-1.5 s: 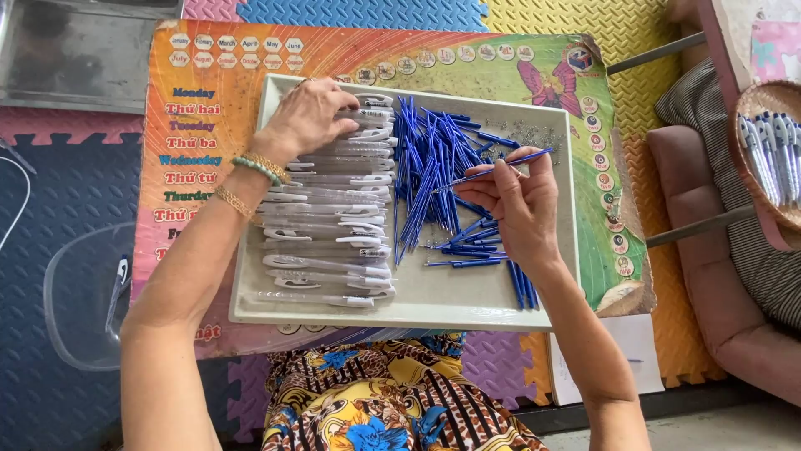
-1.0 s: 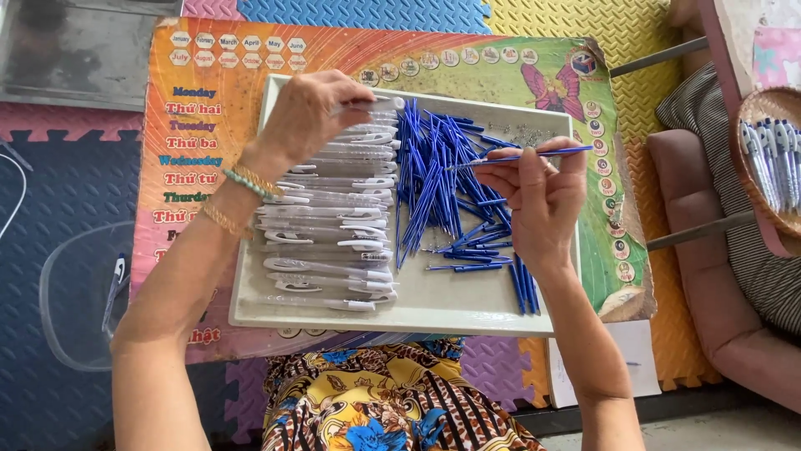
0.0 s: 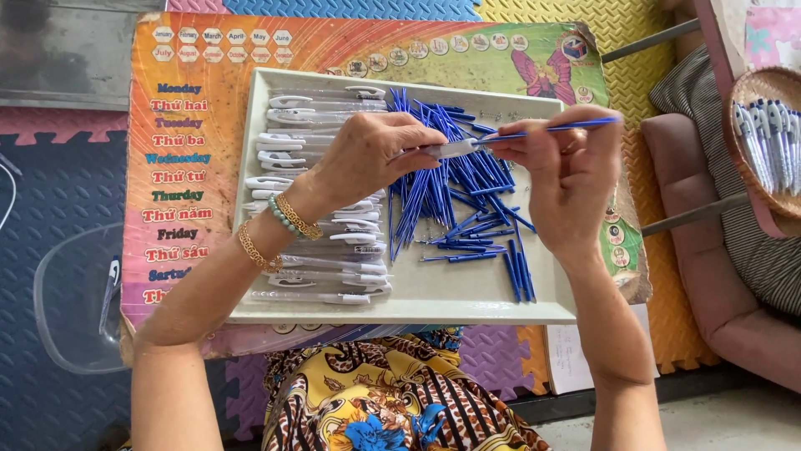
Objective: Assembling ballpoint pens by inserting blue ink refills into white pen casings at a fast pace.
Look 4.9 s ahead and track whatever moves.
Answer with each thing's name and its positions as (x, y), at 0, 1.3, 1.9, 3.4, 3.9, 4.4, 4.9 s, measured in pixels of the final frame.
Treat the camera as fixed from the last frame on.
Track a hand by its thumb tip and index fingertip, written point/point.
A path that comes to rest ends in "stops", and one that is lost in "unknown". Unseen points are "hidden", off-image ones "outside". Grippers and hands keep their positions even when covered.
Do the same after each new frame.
white and clear pen casing: (438, 152) (443, 132) (432, 136) (427, 162) (427, 161) (427, 159) (428, 151)
short blue pen plunger: hidden hidden (501, 135) (493, 138) (487, 140) (484, 139) (485, 130)
left hand: (438, 163)/(447, 146) (433, 146)/(451, 118) (429, 154)/(444, 132) (423, 182)/(440, 148) (420, 180)/(438, 149) (424, 178)/(439, 146) (420, 172)/(437, 140)
right hand: (530, 133)/(553, 125) (504, 135)/(497, 121) (506, 145)/(507, 133) (503, 128)/(495, 111) (489, 137)/(482, 127) (486, 132)/(476, 129) (491, 121)/(481, 103)

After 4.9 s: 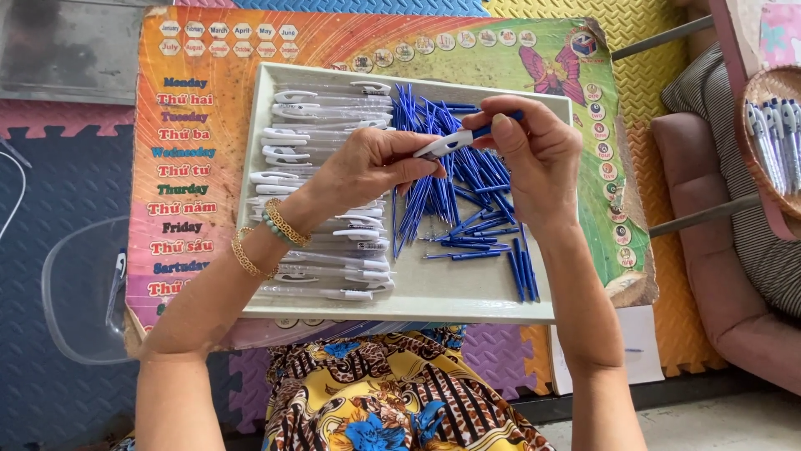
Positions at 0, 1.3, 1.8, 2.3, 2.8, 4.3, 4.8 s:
white and clear pen casing: (436, 148) (421, 141) (427, 153) (198, 131) (384, 186) (411, 178) (403, 185)
short blue pen plunger: (493, 127) (455, 124) (456, 143) (216, 103) (416, 169) (442, 158) (478, 149)
left hand: (427, 168)/(445, 136) (417, 163)/(429, 132) (413, 157)/(433, 151) (196, 151)/(206, 164) (371, 195)/(396, 179) (398, 183)/(423, 181) (402, 203)/(418, 175)
right hand: (499, 118)/(489, 100) (461, 147)/(454, 119) (468, 150)/(454, 136) (457, 155)/(459, 126) (417, 184)/(417, 158) (449, 154)/(444, 154) (536, 118)/(519, 133)

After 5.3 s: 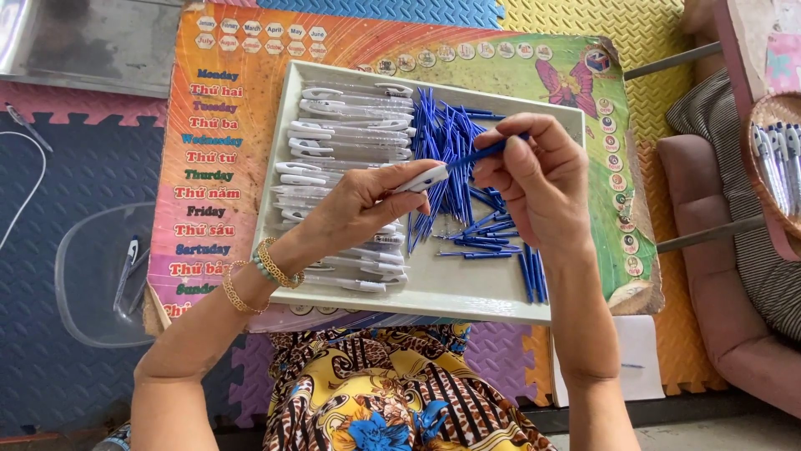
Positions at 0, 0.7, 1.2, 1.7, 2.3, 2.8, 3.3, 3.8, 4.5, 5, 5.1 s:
white and clear pen casing: (417, 182) (417, 183) (420, 186) (426, 178) (430, 170) (436, 180) (431, 182) (421, 182) (417, 178) (422, 182) (422, 183)
short blue pen plunger: (489, 150) (480, 162) (474, 170) (467, 164) (467, 155) (481, 165) (488, 155) (505, 151) (508, 150) (487, 161) (485, 163)
left hand: (416, 200)/(438, 160) (412, 202)/(434, 161) (420, 199)/(441, 171) (427, 192)/(445, 166) (431, 185)/(446, 160) (437, 199)/(455, 168) (425, 201)/(451, 159) (432, 201)/(456, 173) (429, 191)/(443, 157) (436, 198)/(452, 167) (435, 197)/(449, 169)
right hand: (518, 140)/(508, 126) (490, 153)/(489, 148) (480, 159)/(485, 166) (481, 152)/(482, 137) (480, 164)/(469, 143) (501, 147)/(488, 155) (534, 132)/(525, 132) (539, 141)/(532, 135) (536, 145)/(536, 136) (497, 152)/(497, 147) (494, 155)/(494, 150)

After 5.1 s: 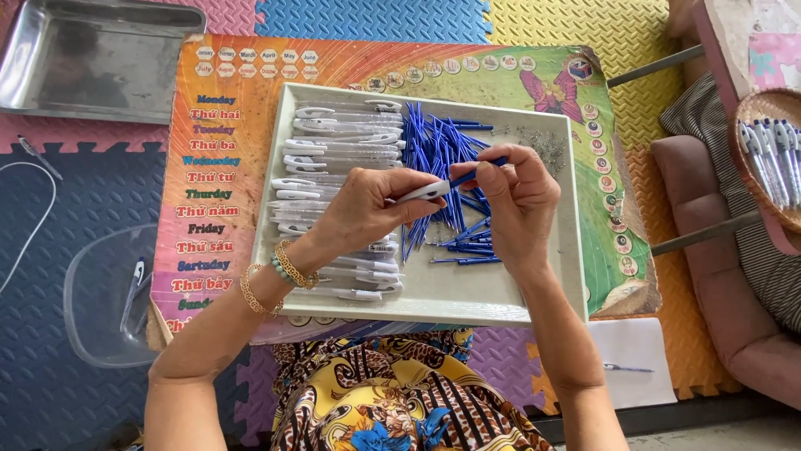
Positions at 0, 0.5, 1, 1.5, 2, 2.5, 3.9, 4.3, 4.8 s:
white and clear pen casing: (418, 193) (422, 192) (428, 187) (424, 183) (439, 189) (438, 188) hidden hidden hidden
short blue pen plunger: (477, 172) (476, 176) (463, 177) (455, 175) (480, 173) (478, 169) hidden hidden hidden
left hand: (431, 206)/(444, 179) (431, 207)/(443, 183) (438, 200)/(447, 181) (435, 193)/(445, 171) (423, 206)/(445, 184) (421, 204)/(443, 176) (118, 293)/(98, 276) (238, 109)/(248, 69) (491, 133)/(489, 126)
right hand: (485, 163)/(485, 159) (479, 169)/(477, 167) (467, 183)/(463, 160) (463, 193)/(453, 167) (486, 165)/(473, 164) (489, 163)/(479, 152) (517, 161)/(516, 162) (525, 180)/(520, 174) (524, 186)/(518, 176)

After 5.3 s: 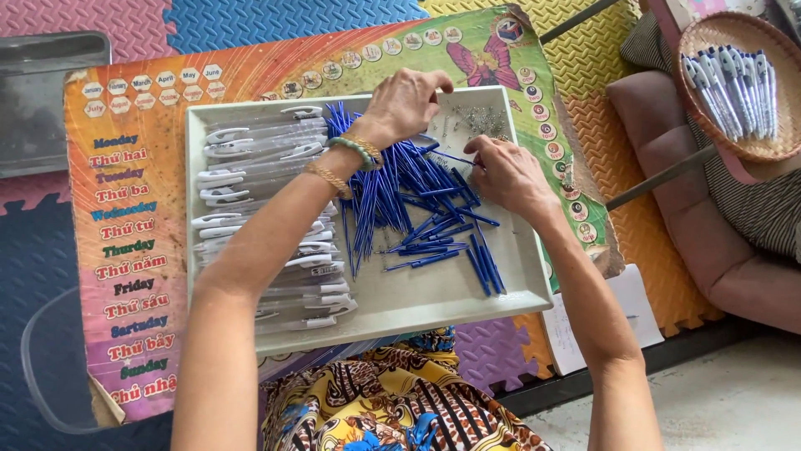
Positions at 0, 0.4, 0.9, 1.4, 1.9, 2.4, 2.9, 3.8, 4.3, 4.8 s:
small metal spring: hidden (430, 142) (433, 146) (428, 152) (413, 161) (400, 166) (391, 165) hidden hidden hidden
thin blue ink refill: (463, 160) (488, 150) (516, 125) (497, 131) (467, 145) (451, 147) (447, 144) (408, 118) hidden hidden
white and clear pen casing: hidden hidden hidden hidden hidden hidden (290, 136) (336, 158) (346, 155) (338, 167)
left hand: (432, 100)/(449, 85) (423, 128)/(436, 106) (424, 153)/(437, 139) (422, 157)/(435, 141) (311, 141)/(312, 130) (307, 157)/(306, 146) (293, 150)/(298, 140) (338, 170)/(346, 140) (338, 173)/(348, 135) (339, 179)/(352, 141)
right hand: (479, 167)/(470, 149) (497, 160)/(498, 155) (499, 127)/(513, 118) (476, 134)/(491, 124) (455, 148)/(464, 141) (439, 152)/(446, 143) (436, 150)/(442, 138) (388, 148)/(381, 122) (422, 199)/(437, 189) (426, 168)/(425, 138)

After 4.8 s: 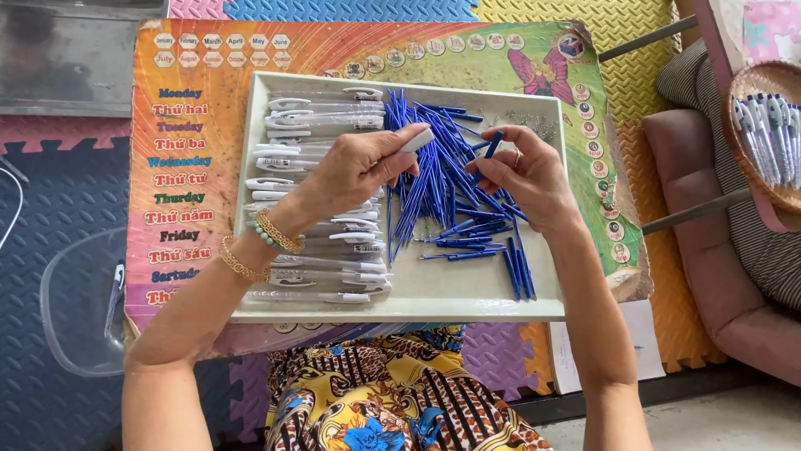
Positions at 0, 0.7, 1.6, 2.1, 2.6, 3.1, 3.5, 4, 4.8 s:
white and clear pen casing: (411, 145) (420, 172) (416, 168) (425, 162) (432, 155) (422, 159) (423, 161) (426, 158) (428, 154)
short blue pen plunger: (489, 152) (489, 148) (469, 154) (467, 150) (482, 141) (486, 139) (482, 143) (481, 141) (477, 137)
left hand: (410, 157)/(428, 123) (422, 183)/(448, 146) (421, 181)/(444, 147) (432, 175)/(447, 149) (430, 175)/(445, 151) (419, 177)/(433, 145) (418, 179)/(436, 144) (422, 176)/(436, 141) (424, 172)/(440, 139)
right hand: (485, 161)/(486, 133) (515, 136)/(518, 143) (480, 143)/(474, 138) (468, 143)/(465, 135) (502, 129)/(501, 116) (512, 125)/(514, 122) (508, 125)/(506, 120) (502, 132)/(503, 125) (485, 140)/(498, 119)

